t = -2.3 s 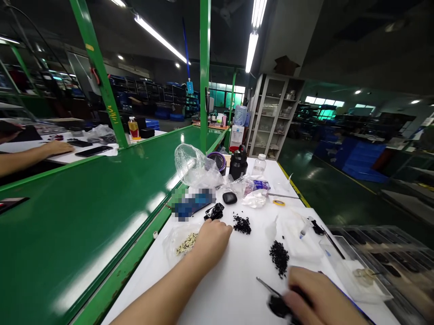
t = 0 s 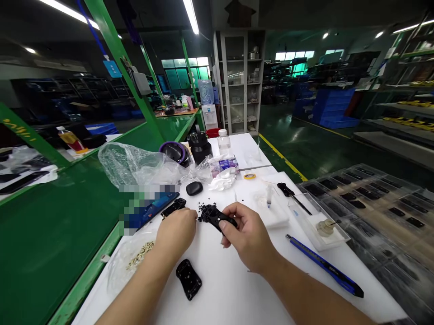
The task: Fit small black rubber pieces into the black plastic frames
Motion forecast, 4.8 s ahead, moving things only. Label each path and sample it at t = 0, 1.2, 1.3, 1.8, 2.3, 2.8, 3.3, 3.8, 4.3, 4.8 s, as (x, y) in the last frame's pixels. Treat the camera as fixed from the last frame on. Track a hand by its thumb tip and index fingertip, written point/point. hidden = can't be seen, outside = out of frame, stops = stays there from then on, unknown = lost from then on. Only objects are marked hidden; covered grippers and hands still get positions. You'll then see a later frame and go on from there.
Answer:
black plastic frame: (222, 220) (220, 226) (220, 225) (223, 220) (220, 217) (221, 219) (211, 235) (206, 226) (237, 273) (233, 271)
clear syringe with blue tip: (269, 195) (269, 195) (269, 195) (269, 195) (269, 195) (269, 195) (269, 195) (268, 192) (273, 220) (272, 225)
small black rubber piece: hidden (195, 220) (195, 220) (198, 216) (201, 216) (206, 240) stops
left hand: (189, 219)/(192, 226) (195, 222)/(190, 221) (195, 221)/(192, 220) (196, 217)/(196, 217) (198, 216)/(202, 218) (200, 225)/(210, 226) (217, 237)/(213, 231) (211, 223)/(206, 220) (239, 275)/(242, 270) (234, 274)/(245, 272)
right hand: (220, 223)/(220, 221) (224, 227)/(215, 218) (225, 227)/(217, 217) (226, 223)/(220, 213) (223, 221)/(219, 210) (220, 216)/(218, 208) (214, 227)/(214, 221) (261, 193)/(263, 180) (290, 189)/(274, 232) (271, 193)/(273, 233)

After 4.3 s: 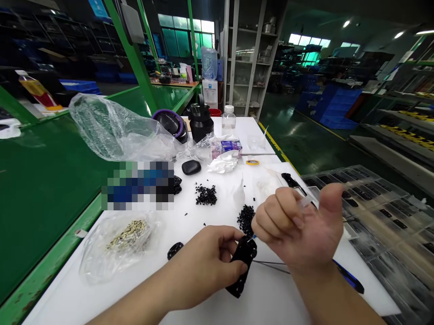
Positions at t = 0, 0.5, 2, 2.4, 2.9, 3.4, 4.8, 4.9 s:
black plastic frame: (241, 265) (237, 262) (236, 262) (237, 263) (237, 263) (237, 263) (237, 256) (236, 258)
clear syringe with blue tip: (288, 211) (284, 216) (277, 220) (278, 220) (277, 222) (278, 223) (280, 207) (280, 207)
left hand: (244, 267)/(247, 261) (238, 266)/(250, 264) (236, 267)/(245, 269) (237, 266)/(245, 267) (236, 268)/(244, 271) (235, 267)/(245, 269) (243, 250)/(241, 245) (244, 252)/(242, 248)
right hand: (338, 177)/(305, 228) (304, 180)/(298, 227) (285, 197)/(290, 237) (286, 197)/(290, 235) (285, 200)/(289, 240) (285, 199)/(288, 240) (314, 179)/(282, 188) (329, 176)/(289, 210)

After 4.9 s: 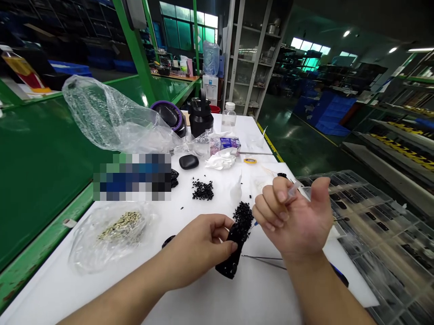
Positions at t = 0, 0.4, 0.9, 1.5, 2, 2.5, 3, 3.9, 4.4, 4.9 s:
black plastic frame: (232, 251) (232, 253) (232, 252) (233, 251) (233, 251) (232, 250) (232, 250) (223, 228) (214, 210) (233, 198)
clear syringe with blue tip: (280, 201) (281, 207) (279, 208) (280, 209) (281, 209) (282, 209) (282, 209) (273, 185) stops
left hand: (240, 245)/(238, 241) (239, 246)/(239, 245) (240, 246)/(240, 244) (240, 245)/(240, 245) (241, 244)/(240, 245) (240, 244)/(240, 245) (242, 244)/(241, 245) (230, 223)/(222, 223) (222, 208)/(215, 203) (202, 218)/(205, 222)
right hand: (329, 173)/(288, 204) (298, 182)/(293, 218) (294, 186)/(292, 221) (293, 188)/(292, 223) (295, 187)/(292, 223) (295, 187)/(293, 223) (296, 187)/(295, 224) (270, 171)/(275, 170) (216, 215)/(214, 205) (235, 198)/(234, 197)

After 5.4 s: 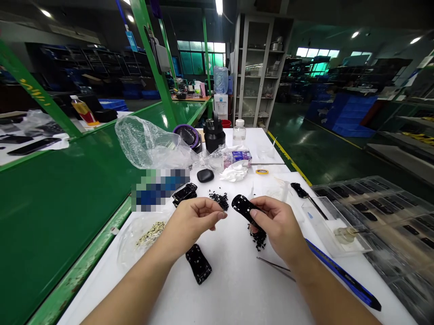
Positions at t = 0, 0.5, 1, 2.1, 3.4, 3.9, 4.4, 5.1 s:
black plastic frame: (246, 209) (244, 211) (244, 214) (245, 217) (243, 221) (242, 220) (241, 216) (244, 224)
thin dark applicator stick: (358, 232) (358, 232) (358, 232) (358, 232) (358, 232) (360, 226) (333, 227) (252, 236)
small black rubber piece: (225, 213) (220, 203) (226, 208) hidden hidden hidden hidden hidden
left hand: (227, 212)/(223, 216) (217, 201)/(219, 205) (221, 206)/(224, 206) (229, 208)/(221, 204) (229, 211)/(226, 206) (227, 210)/(225, 207) (228, 212)/(223, 207) (232, 216)/(227, 212)
right hand: (249, 209)/(246, 208) (247, 212)/(241, 208) (248, 216)/(238, 208) (247, 220)/(235, 208) (423, 242)/(419, 229) (362, 221)/(360, 223) (328, 234)/(336, 236) (257, 242)/(253, 235)

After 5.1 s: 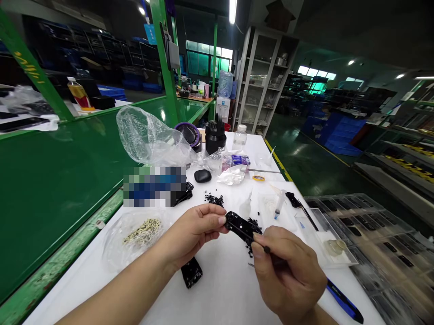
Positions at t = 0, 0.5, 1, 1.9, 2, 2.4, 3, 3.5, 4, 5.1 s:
black plastic frame: (242, 227) (243, 229) (239, 226) (227, 209) (229, 209) stops
thin dark applicator stick: (254, 240) (262, 242) (390, 241) (346, 241) stops
left hand: (231, 219)/(225, 214) (230, 220)/(224, 215) (230, 215)/(225, 210) (218, 204)/(213, 200) stops
right hand: (256, 246)/(255, 239) (264, 249)/(265, 244) (412, 257)/(416, 252) (237, 207)/(236, 193) (232, 218)/(236, 195) (230, 224)/(235, 204) stops

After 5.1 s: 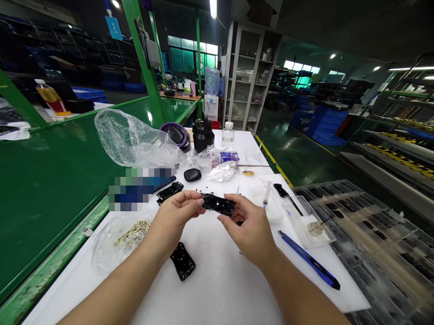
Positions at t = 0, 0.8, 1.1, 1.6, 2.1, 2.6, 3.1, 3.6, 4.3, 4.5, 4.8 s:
black plastic frame: (218, 204) (221, 204) (221, 204) (219, 209) (233, 193) (224, 209) (237, 194) (228, 202) (229, 202) (225, 211) (229, 217)
crumpled white tissue: (222, 172) (222, 172) (222, 172) (222, 172) (213, 167) (204, 221) (212, 186) (214, 199) (220, 202) (215, 201) (219, 198)
left hand: (205, 199)/(201, 198) (201, 194)/(203, 197) (206, 200)/(209, 204) (187, 182)/(193, 193) (227, 159)/(223, 156) (211, 204)/(220, 203) (221, 184)/(222, 192) (218, 193)/(210, 199) (218, 194)/(217, 195) (214, 198)/(215, 197) (213, 196)/(211, 199)
right hand: (221, 218)/(221, 197) (224, 215)/(224, 196) (224, 214)/(223, 196) (220, 227)/(223, 202) (235, 204)/(238, 187) (230, 222)/(234, 198) (237, 206)/(240, 188) (233, 210)/(235, 193) (234, 213)/(235, 196) (231, 220)/(232, 201) (230, 223)/(231, 208)

